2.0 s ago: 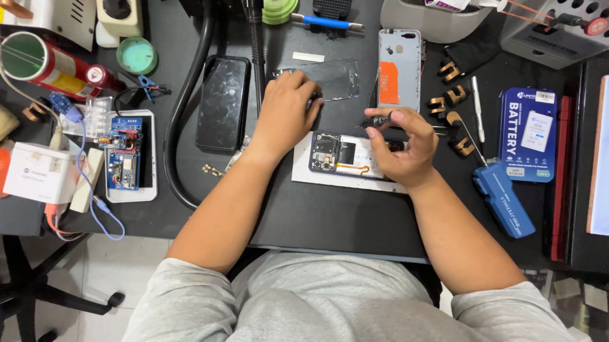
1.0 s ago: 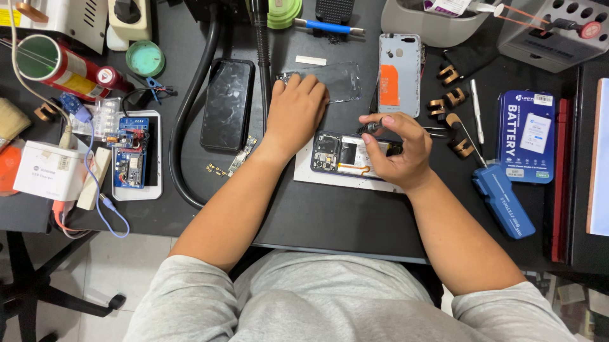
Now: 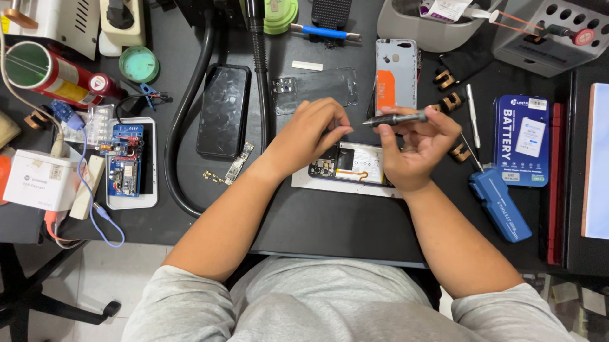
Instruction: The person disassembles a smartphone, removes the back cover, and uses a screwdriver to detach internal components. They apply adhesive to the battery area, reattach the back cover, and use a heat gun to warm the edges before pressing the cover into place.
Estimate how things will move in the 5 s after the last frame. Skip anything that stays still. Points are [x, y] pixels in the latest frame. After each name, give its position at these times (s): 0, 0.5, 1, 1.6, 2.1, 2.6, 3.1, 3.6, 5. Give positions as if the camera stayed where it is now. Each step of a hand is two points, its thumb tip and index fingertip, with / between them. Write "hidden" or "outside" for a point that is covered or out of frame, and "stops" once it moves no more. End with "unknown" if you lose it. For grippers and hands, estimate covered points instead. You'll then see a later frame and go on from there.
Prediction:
dark precision screwdriver: [394, 120] [393, 119] [391, 118] [393, 116] [388, 125] [356, 145] [341, 154] [340, 153] [332, 158]
left hand: [350, 135]/[342, 127] [349, 135]/[342, 126] [348, 134]/[341, 125] [330, 129]/[327, 88] [324, 184]/[325, 133] [321, 167]/[325, 135] [325, 139]/[324, 135] stops
right hand: [384, 127]/[425, 112] [382, 126]/[424, 111] [380, 128]/[419, 113] [381, 124]/[423, 110] [373, 134]/[408, 116] [347, 151]/[369, 133] [328, 160]/[349, 141] [328, 161]/[347, 142] [324, 168]/[332, 154]

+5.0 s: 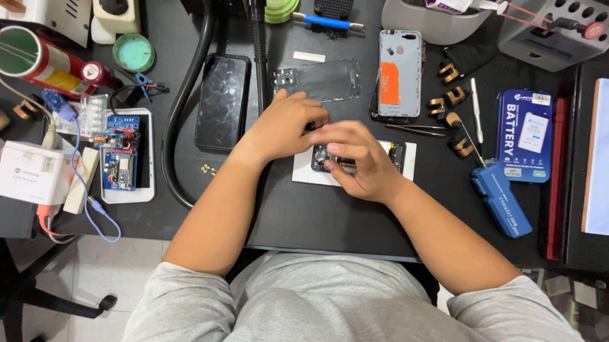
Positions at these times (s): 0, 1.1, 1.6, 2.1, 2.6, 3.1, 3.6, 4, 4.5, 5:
dark precision screwdriver: [333, 152] [318, 161] [363, 127] [373, 119] [393, 111] [389, 113] [384, 116] [383, 117] [388, 113] [387, 114]
left hand: [324, 136]/[322, 129] [324, 136]/[319, 133] [315, 101]/[313, 90] [320, 94]/[313, 89] [343, 121]/[340, 115] [348, 124]/[343, 116] [346, 127]/[341, 119] [346, 126]/[342, 119] [346, 126]/[342, 112] [323, 117]/[321, 113]
right hand: [325, 162]/[334, 149] [317, 169]/[320, 162] [353, 136]/[376, 123] [362, 128]/[389, 115] [378, 119]/[422, 104] [372, 123]/[415, 107] [367, 123]/[406, 109] [365, 123]/[404, 110] [368, 123]/[411, 107] [370, 124]/[408, 106]

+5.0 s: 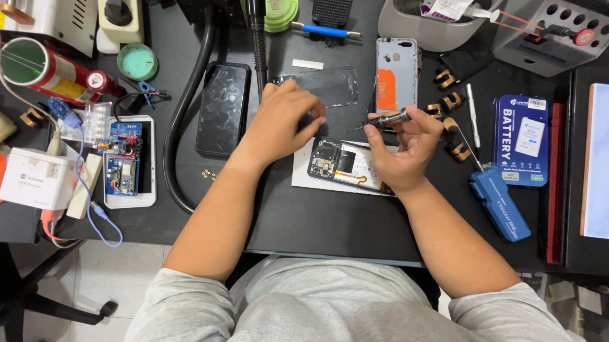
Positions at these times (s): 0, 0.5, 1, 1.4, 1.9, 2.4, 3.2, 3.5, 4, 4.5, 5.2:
dark precision screwdriver: [385, 120] [366, 130] [363, 130] [357, 131] [351, 139] [349, 133] [338, 132] [336, 132] [331, 132] [331, 131] [321, 141]
left hand: [322, 122]/[320, 119] [327, 133]/[320, 132] [327, 130]/[318, 131] [323, 122]/[319, 122] [322, 122]/[319, 121] [320, 127]/[315, 125] [321, 132]/[316, 127] [314, 152]/[315, 136] [312, 185]/[314, 138] stops
right hand: [368, 129]/[405, 111] [353, 140]/[379, 119] [351, 139]/[376, 120] [346, 140]/[372, 123] [340, 148]/[367, 130] [340, 142]/[368, 125] [331, 144]/[351, 124] [333, 138]/[346, 122] [331, 139]/[344, 119] [331, 139]/[341, 124] [321, 150]/[332, 135]

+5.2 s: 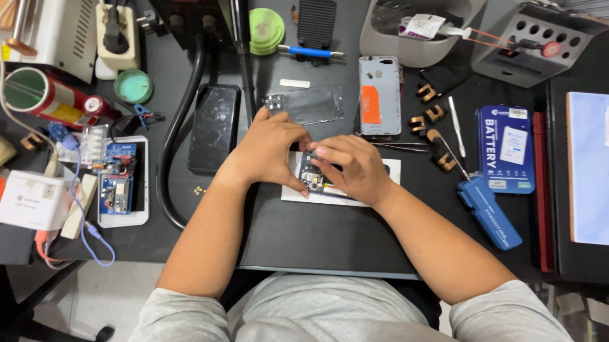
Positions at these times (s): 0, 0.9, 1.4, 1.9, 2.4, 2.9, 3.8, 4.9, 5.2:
left hand: [303, 198]/[303, 152] [234, 311]/[232, 304] [295, 237]/[296, 220] [305, 220]/[304, 202] [306, 211]/[305, 195] [305, 214]/[304, 197] [305, 219]/[304, 204] [267, 254]/[259, 235] [311, 199]/[307, 146]

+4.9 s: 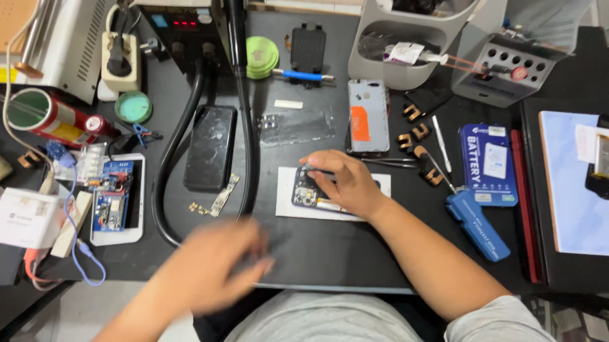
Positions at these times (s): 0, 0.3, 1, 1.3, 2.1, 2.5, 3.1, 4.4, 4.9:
dark precision screwdriver: [307, 168] [306, 166] [298, 171] [306, 165] [319, 156] [311, 158] [311, 160] [331, 163] [331, 163]
left hand: [261, 271]/[253, 252] [305, 216]/[300, 164] [305, 216]/[300, 171] [304, 216]/[300, 168] [311, 143]/[316, 141] [305, 133]/[317, 130] [299, 129]/[304, 122] [322, 210]/[320, 168] [324, 208]/[320, 164]
right hand: [309, 174]/[314, 159] [314, 176]/[319, 160] [308, 180]/[307, 168] [316, 169]/[321, 156] [329, 162]/[321, 147] [331, 167]/[321, 154] [324, 168]/[316, 153] [346, 220]/[338, 164] [350, 222]/[341, 170]

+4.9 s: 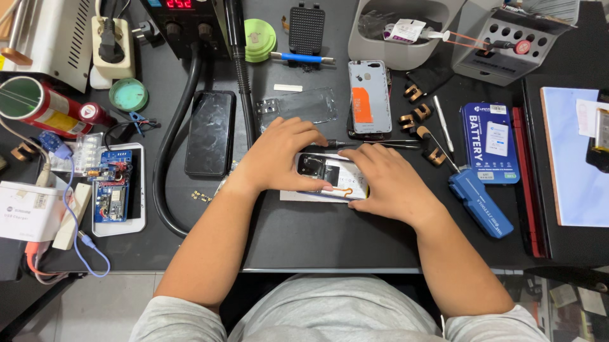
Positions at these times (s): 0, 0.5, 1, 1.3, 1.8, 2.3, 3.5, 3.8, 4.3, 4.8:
opened smartphone with exposed battery: [341, 177] [337, 145] [326, 127] [327, 127] [274, 102] [280, 95] [341, 179] stops
left hand: [327, 192]/[322, 149] [318, 135]/[314, 112] [324, 129]/[324, 111] [317, 124]/[324, 111] [248, 96]/[270, 88] [264, 95]/[265, 79] [326, 199]/[334, 155] [328, 200]/[337, 153] [327, 199]/[334, 157] [327, 201]/[331, 158]
right hand: [353, 206]/[342, 154] [339, 184]/[351, 133] [343, 156]/[351, 122] [341, 152]/[350, 123] [356, 141]/[361, 119] [333, 166]/[363, 109] [363, 206]/[344, 158] [364, 205]/[347, 157] [363, 204]/[345, 157] [364, 204]/[350, 164]

